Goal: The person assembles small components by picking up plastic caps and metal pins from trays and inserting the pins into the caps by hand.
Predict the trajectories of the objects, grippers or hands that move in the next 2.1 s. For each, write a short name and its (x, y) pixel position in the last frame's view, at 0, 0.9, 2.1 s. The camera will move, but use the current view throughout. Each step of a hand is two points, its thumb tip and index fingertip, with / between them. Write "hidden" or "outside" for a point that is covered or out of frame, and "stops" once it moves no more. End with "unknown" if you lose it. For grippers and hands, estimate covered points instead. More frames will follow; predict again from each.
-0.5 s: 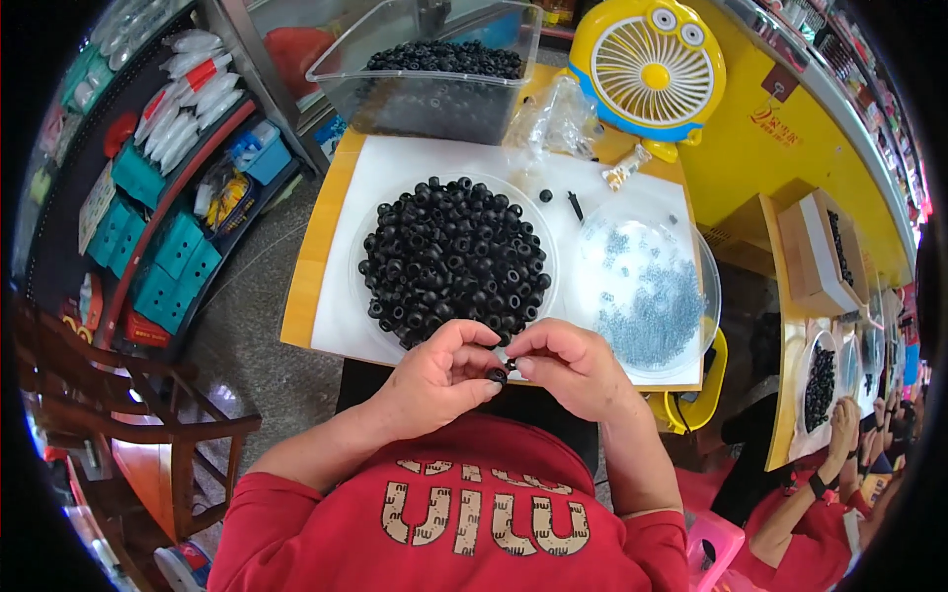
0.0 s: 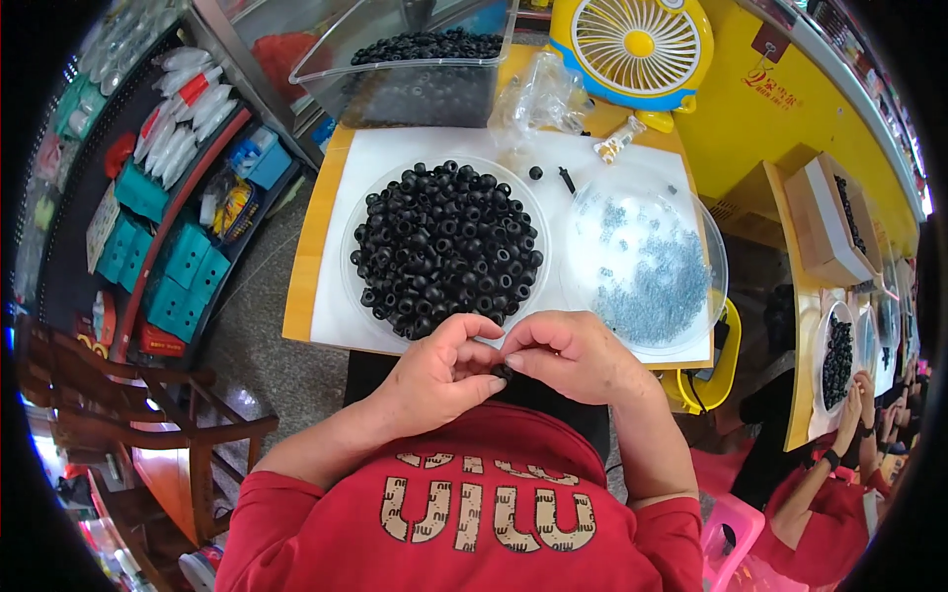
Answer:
black plastic cap: (501, 373) (507, 353) hidden
left hand: (500, 379)/(501, 331) (502, 355)/(509, 337) (419, 172)/(419, 181)
right hand: (521, 358)/(516, 348) (515, 361)/(518, 324) (653, 272)/(651, 263)

